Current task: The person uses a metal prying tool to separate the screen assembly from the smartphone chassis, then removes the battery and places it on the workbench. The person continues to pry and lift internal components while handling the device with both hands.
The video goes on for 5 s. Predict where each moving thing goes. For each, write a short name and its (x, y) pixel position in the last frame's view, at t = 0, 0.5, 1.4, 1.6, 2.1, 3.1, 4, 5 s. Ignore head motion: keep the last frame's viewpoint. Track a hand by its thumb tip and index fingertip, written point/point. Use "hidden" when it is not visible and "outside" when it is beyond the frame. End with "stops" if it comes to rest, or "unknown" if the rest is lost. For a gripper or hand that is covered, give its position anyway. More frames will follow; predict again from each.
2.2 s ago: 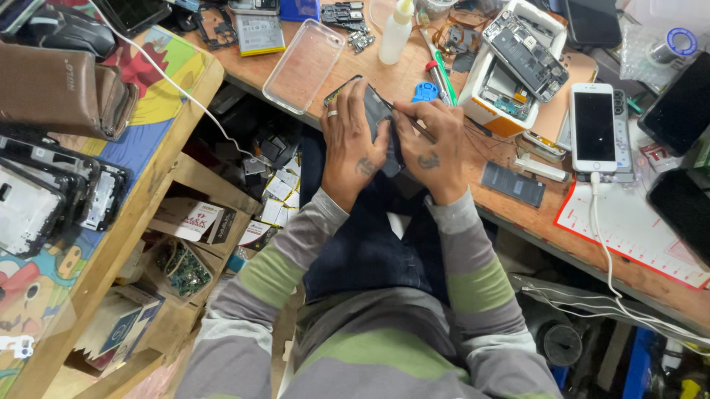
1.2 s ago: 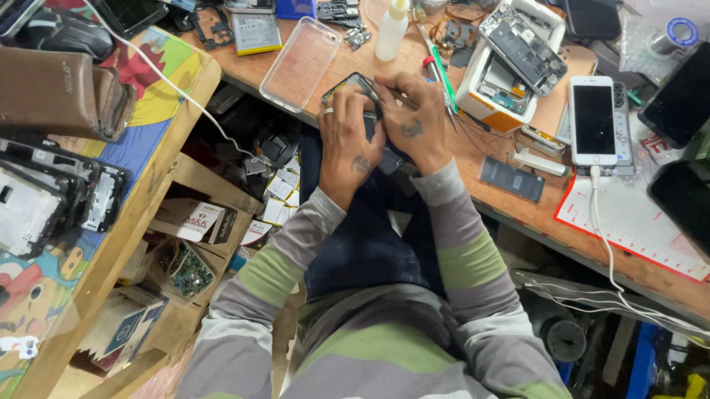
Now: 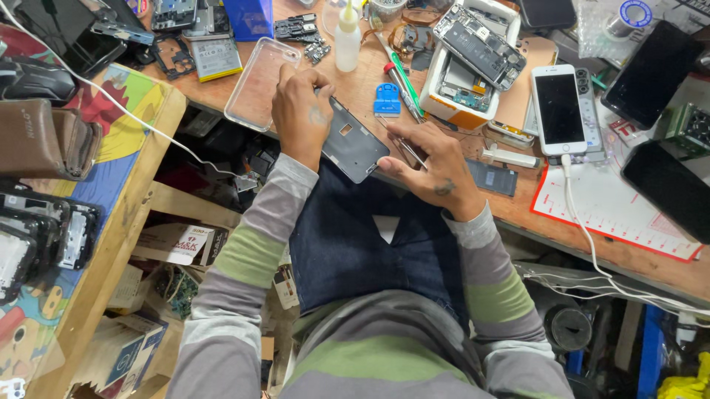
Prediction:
dark phone screen assembly: (345, 133) (341, 139) (338, 140) (334, 141) (344, 148) (356, 154) (360, 153) (362, 155)
metal prying tweezers: (405, 147) (402, 144) (388, 146) (387, 147) (387, 160) (374, 139) (378, 121) (397, 126)
left hand: (332, 88)/(324, 86) (321, 75)/(307, 80) (316, 77)/(305, 86) (291, 100)/(278, 124) (343, 125)/(329, 98) (354, 128)/(334, 103) (353, 130)/(334, 100) (355, 133)/(321, 89)
right hand: (380, 165)/(392, 127) (384, 143)/(384, 125) (364, 160)/(373, 134) (365, 161)/(373, 134) (370, 161)/(370, 147) (361, 132)/(360, 122) (367, 114)/(364, 107) (388, 122)/(384, 113)

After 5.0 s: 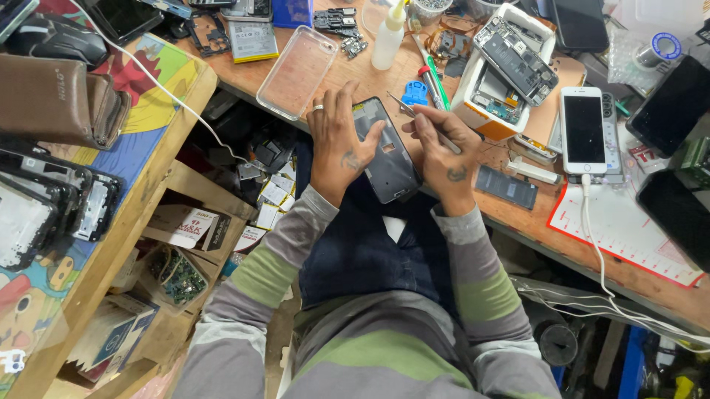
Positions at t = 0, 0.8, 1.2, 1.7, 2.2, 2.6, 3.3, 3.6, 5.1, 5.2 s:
dark phone screen assembly: (385, 150) (382, 131) (382, 131) (375, 137) (379, 149) (378, 150) (380, 150) (377, 147) (352, 137) (354, 136)
metal prying tweezers: (427, 124) (426, 168) (425, 147) (430, 154) (433, 151) (425, 146) (432, 136) (431, 129) (428, 153) (427, 151)
left hand: (382, 127)/(355, 79) (380, 160)/(375, 162) (336, 176)/(312, 193) (388, 129)/(368, 86) (392, 158)/(379, 105) (393, 155)/(379, 104) (395, 159)/(379, 95) (391, 158)/(378, 92) (389, 144)/(378, 93) (389, 145)/(377, 93)
right hand: (420, 118)/(416, 109) (435, 165)/(419, 162) (426, 154)/(423, 141) (427, 151)/(419, 138) (421, 142)/(419, 130) (414, 136)/(413, 125) (422, 128)/(419, 120) (421, 128)/(417, 119) (413, 141)/(413, 130) (413, 139)/(412, 131)

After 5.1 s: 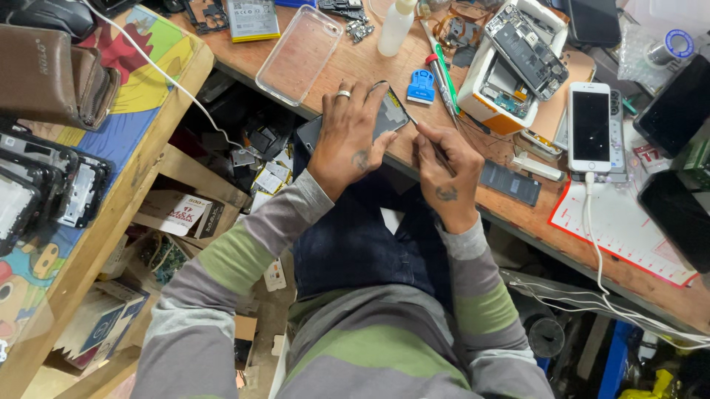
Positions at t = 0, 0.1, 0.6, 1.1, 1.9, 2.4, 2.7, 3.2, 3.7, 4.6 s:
dark phone screen assembly: (355, 129) (357, 127) (355, 128) (353, 128) (355, 128) (354, 131) (359, 131) (359, 131) (358, 131) (370, 140)
metal prying tweezers: (434, 147) (433, 145) (426, 148) (421, 133) (431, 150) (432, 153) (431, 143) (431, 132) (431, 130) (448, 155)
left hand: (393, 136)/(384, 82) (393, 137)/(382, 83) (392, 136)/(380, 84) (390, 137)/(381, 79) (392, 141)/(380, 80) (392, 142)/(382, 83) (396, 151)/(389, 88) (395, 150)/(388, 88) (396, 153)/(390, 90) (400, 167)/(409, 111)
right hand: (419, 134)/(419, 123) (419, 132)/(418, 124) (414, 134)/(415, 122) (410, 122)/(412, 111) (419, 138)/(419, 129) (422, 143)/(422, 134) (418, 132)/(420, 122) (418, 122)/(421, 113) (415, 120)/(420, 108) (438, 144)/(441, 134)

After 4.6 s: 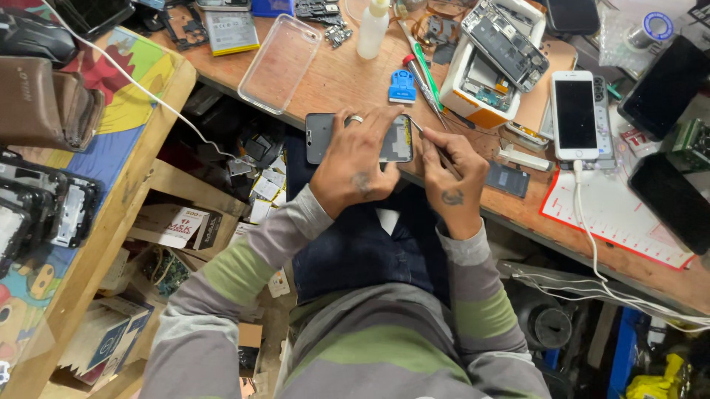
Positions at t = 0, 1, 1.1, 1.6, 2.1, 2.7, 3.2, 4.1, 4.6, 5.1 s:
metal prying tweezers: (437, 150) (460, 142) (465, 142) (472, 156) (452, 176) (461, 156) (460, 156) (451, 159) (448, 161) (442, 157)
left hand: (390, 164)/(396, 108) (398, 145)/(397, 98) (394, 138)/(398, 97) (409, 134)/(423, 107) (408, 177)/(384, 173) (424, 128)/(420, 117) (425, 112)/(414, 108) (408, 116)/(417, 116) (414, 114)/(417, 106) (415, 108)/(415, 103)
right hand: (426, 139)/(429, 129) (448, 133)/(446, 123) (455, 135)/(452, 124) (469, 149)/(462, 137) (456, 174)/(446, 165) (453, 147)/(453, 136) (451, 148)/(451, 139) (441, 152)/(443, 141) (436, 152)/(440, 141) (433, 150)/(434, 140)

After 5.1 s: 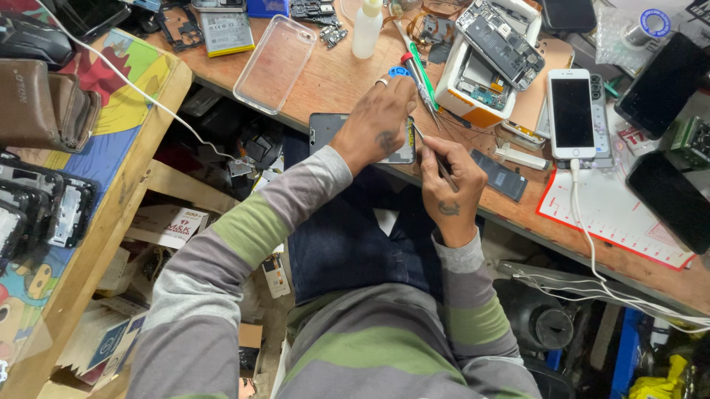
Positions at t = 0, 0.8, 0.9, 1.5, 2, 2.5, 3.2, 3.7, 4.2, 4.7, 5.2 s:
dark phone screen assembly: (362, 137) (363, 138) (362, 137) (364, 136) (363, 136) (363, 136) (359, 130) (356, 129) (352, 122) stops
metal prying tweezers: (435, 155) (441, 156) (440, 156) (441, 152) (441, 152) (455, 141) (445, 148) (452, 140) (430, 144) (429, 142) (371, 96)
left hand: (408, 107)/(408, 101) (412, 160)/(410, 127) (414, 161)/(409, 128) (413, 168)/(409, 133) (414, 167)/(408, 137) (413, 166)/(408, 137) (416, 166)/(399, 144) (408, 159)/(396, 148) (397, 162)/(391, 150) stops
right hand: (426, 148)/(427, 139) (430, 146)/(431, 137) (430, 145)/(430, 136) (431, 144)/(430, 135) (431, 143)/(431, 135) (442, 132)/(439, 127) (431, 144)/(430, 134) (439, 137)/(437, 129) (411, 138)/(409, 127) (410, 135)/(409, 122) (351, 98)/(348, 83)

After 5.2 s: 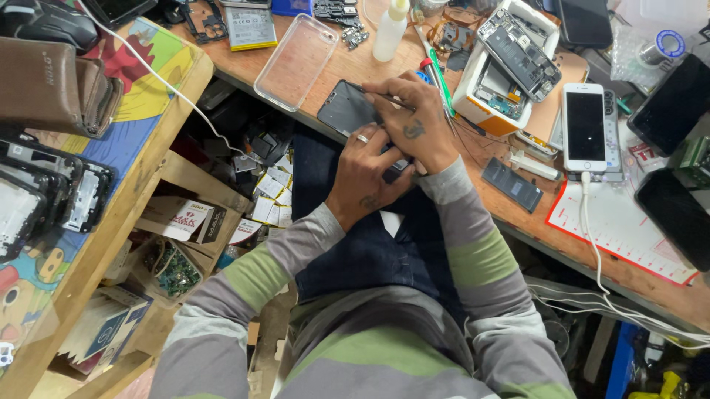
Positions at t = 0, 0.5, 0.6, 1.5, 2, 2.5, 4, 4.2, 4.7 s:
metal prying tweezers: (390, 99) (454, 152) (454, 156) (399, 113) (394, 105) (390, 109) (450, 168) (453, 169) (444, 155)
left hand: (414, 169)/(405, 153) (409, 165)/(406, 148) (409, 165)/(407, 149) (412, 170)/(399, 153) (412, 167)/(400, 154) (413, 169)/(402, 153) (412, 164)/(406, 149) (418, 168)/(409, 152) (351, 138)/(341, 149)
right hand: (370, 99)/(368, 84) (435, 147)/(436, 135) (441, 152)/(441, 138) (386, 114)/(382, 100) (381, 108)/(376, 94) (374, 108)/(367, 91) (440, 160)/(443, 149) (442, 165)/(449, 148) (409, 166)/(429, 140)

